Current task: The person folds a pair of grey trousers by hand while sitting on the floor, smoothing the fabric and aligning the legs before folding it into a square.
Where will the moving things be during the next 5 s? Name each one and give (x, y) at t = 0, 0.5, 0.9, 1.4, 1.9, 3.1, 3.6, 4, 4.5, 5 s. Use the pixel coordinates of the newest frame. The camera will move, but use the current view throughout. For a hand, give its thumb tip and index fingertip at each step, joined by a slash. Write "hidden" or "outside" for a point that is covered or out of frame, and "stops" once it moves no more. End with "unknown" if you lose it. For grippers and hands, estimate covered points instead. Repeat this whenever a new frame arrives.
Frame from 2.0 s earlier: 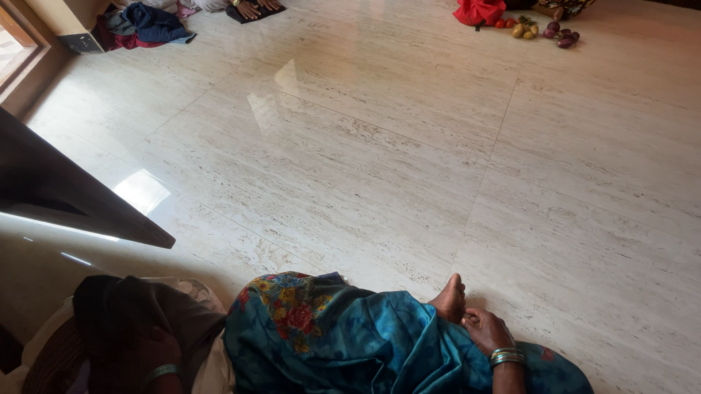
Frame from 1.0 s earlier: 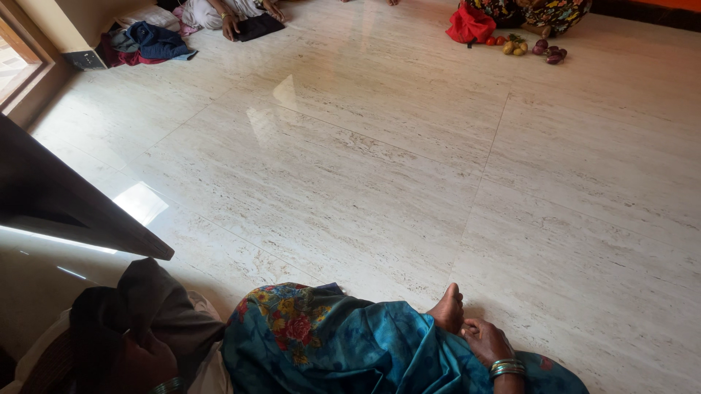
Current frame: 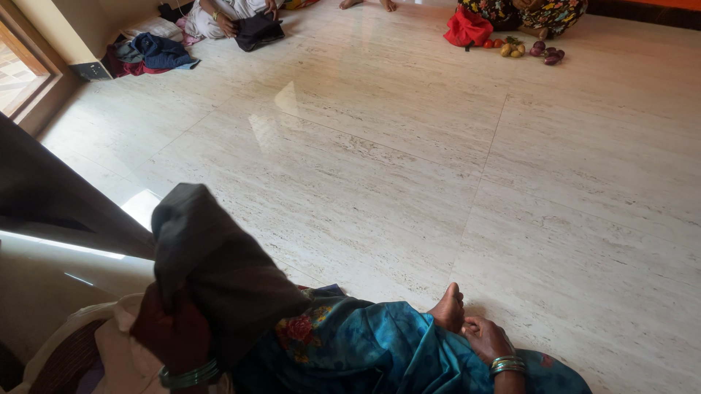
grey trousers: (219, 274) (407, 261) (437, 327) (431, 323) (434, 324) (431, 308) stops
left hand: (176, 280)/(178, 276) (346, 251)/(359, 260) (397, 254)/(418, 249) (376, 296)/(387, 294) stops
right hand: (464, 329)/(468, 320) (467, 321)/(470, 313) (464, 324)/(468, 316) (453, 324)/(455, 312) (452, 325)/(452, 310) (450, 333)/(462, 309) stops

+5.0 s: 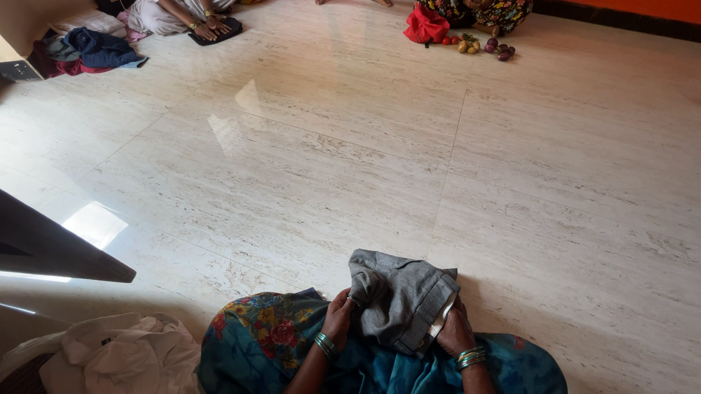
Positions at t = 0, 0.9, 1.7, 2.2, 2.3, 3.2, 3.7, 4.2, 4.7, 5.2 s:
grey trousers: (401, 299) (400, 300) (384, 266) (403, 274) (404, 277) (410, 280) (401, 283) (395, 252) (372, 227) (417, 266)
right hand: (425, 322)/(435, 297) (425, 322)/(433, 300) (439, 242)/(439, 247) (434, 243)/(435, 247) (449, 240)/(449, 245) (499, 254)/(502, 241) (413, 252)/(418, 228) (396, 308)/(398, 299) (424, 286)/(426, 283) (526, 259)/(526, 249)

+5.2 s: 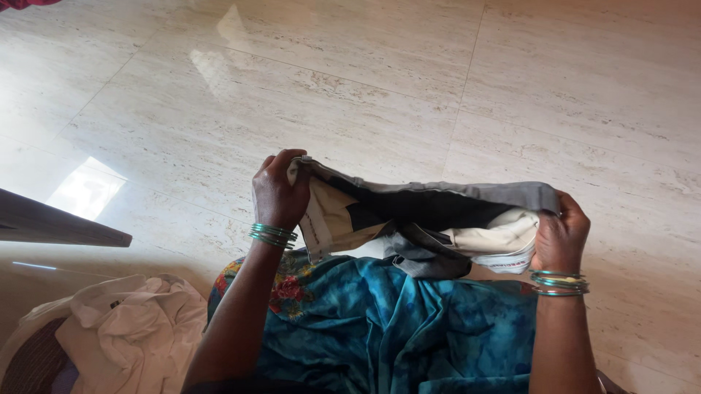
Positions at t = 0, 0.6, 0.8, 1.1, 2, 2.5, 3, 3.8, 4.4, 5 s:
grey trousers: (422, 219) (422, 222) (429, 220) (428, 220) (398, 199) (425, 175) (460, 118) (373, 192) (374, 185) (374, 192)
left hand: (307, 167)/(303, 153) (284, 168)/(291, 160) (302, 176)/(301, 168) (300, 170)/(303, 157) (427, 195)/(439, 178) (388, 254)/(363, 207) (323, 148)/(327, 141) (308, 218)/(300, 203) (328, 188)/(339, 172) (297, 208)/(279, 176)
right hand: (539, 204)/(539, 193) (556, 212)/(557, 182) (563, 206)/(572, 177) (557, 208)/(558, 181) (422, 221)/(435, 171) (442, 123)/(481, 94) (688, 39)/(683, 17) (516, 238)/(526, 238) (529, 260)/(540, 259) (537, 263)/(544, 258)

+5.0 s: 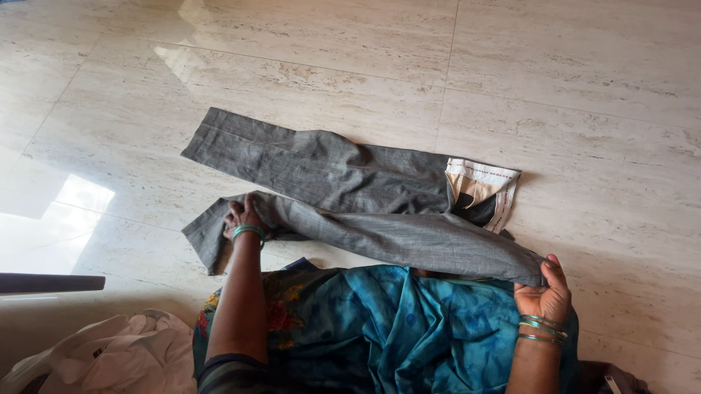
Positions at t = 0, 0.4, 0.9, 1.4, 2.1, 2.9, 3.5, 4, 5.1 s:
grey trousers: (356, 202) (357, 210) (343, 220) (345, 212) (348, 213) (349, 193) (360, 178) (355, 180) (364, 174)
left hand: (273, 228)/(247, 194) (230, 213)/(231, 211) (226, 220)/(220, 211) (317, 222)/(312, 196) (348, 207)/(336, 180) (358, 190)/(341, 166) (251, 224)/(240, 213) (244, 211)/(246, 199) (233, 238)/(197, 228)
right hand: (546, 265)/(554, 257) (547, 273)/(556, 263) (519, 225)/(521, 224) (462, 192)/(462, 169) (443, 235)/(464, 207) (439, 207)/(456, 178) (458, 192)/(476, 163) (453, 245)/(472, 209) (451, 245)/(475, 207)

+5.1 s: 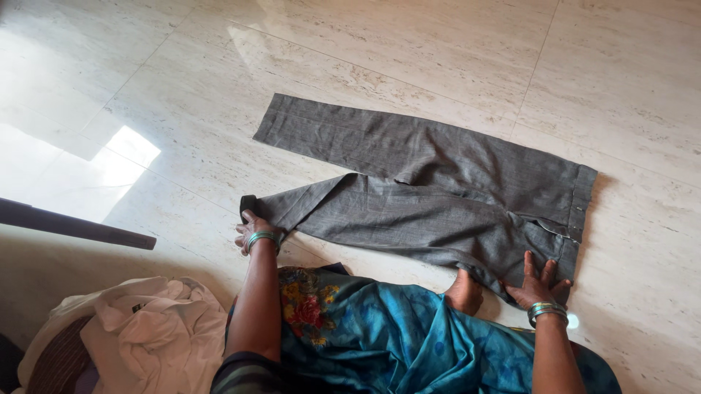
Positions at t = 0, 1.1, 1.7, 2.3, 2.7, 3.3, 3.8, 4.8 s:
grey trousers: (422, 192) (411, 182) (418, 183) (413, 189) stops
left hand: (280, 228)/(249, 211) (333, 216)/(321, 191) (333, 216)/(314, 189) (336, 217)/(320, 189) (394, 233)/(390, 205) (396, 233)/(392, 204) (397, 232)/(394, 205) (365, 223)/(355, 195)
right hand: (497, 282)/(530, 249) (500, 268)/(530, 238) (505, 275)/(534, 237) (501, 304)/(528, 252) (506, 285)/(530, 250) (495, 241)/(512, 219) (469, 245)/(480, 219) (481, 257)/(503, 231)

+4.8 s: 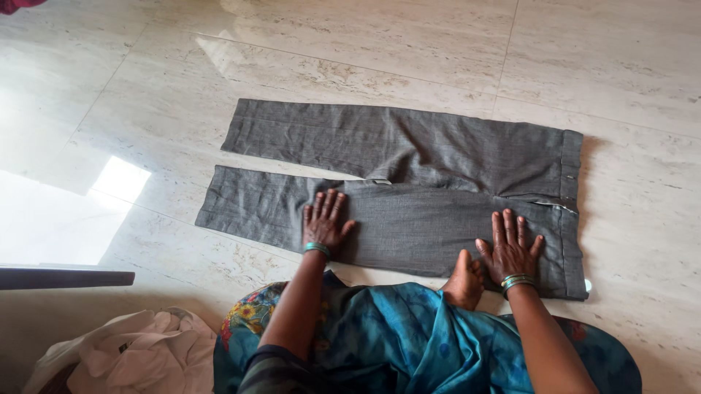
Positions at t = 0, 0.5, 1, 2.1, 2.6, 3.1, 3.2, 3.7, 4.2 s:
left hand: (353, 221)/(339, 192) (336, 208)/(315, 185) (275, 197)/(254, 177) (254, 198)/(225, 191) (411, 237)/(404, 203) (410, 238)/(402, 204) (411, 238)/(403, 204) (324, 199)/(306, 173) (330, 205)/(313, 181)
right hand: (476, 240)/(496, 211) (478, 238)/(499, 211) (480, 242)/(502, 213) (471, 243)/(492, 214) (470, 227)/(493, 200) (541, 220)/(581, 212) (504, 221)/(533, 200) (478, 228)/(502, 202) (478, 229)/(501, 203)

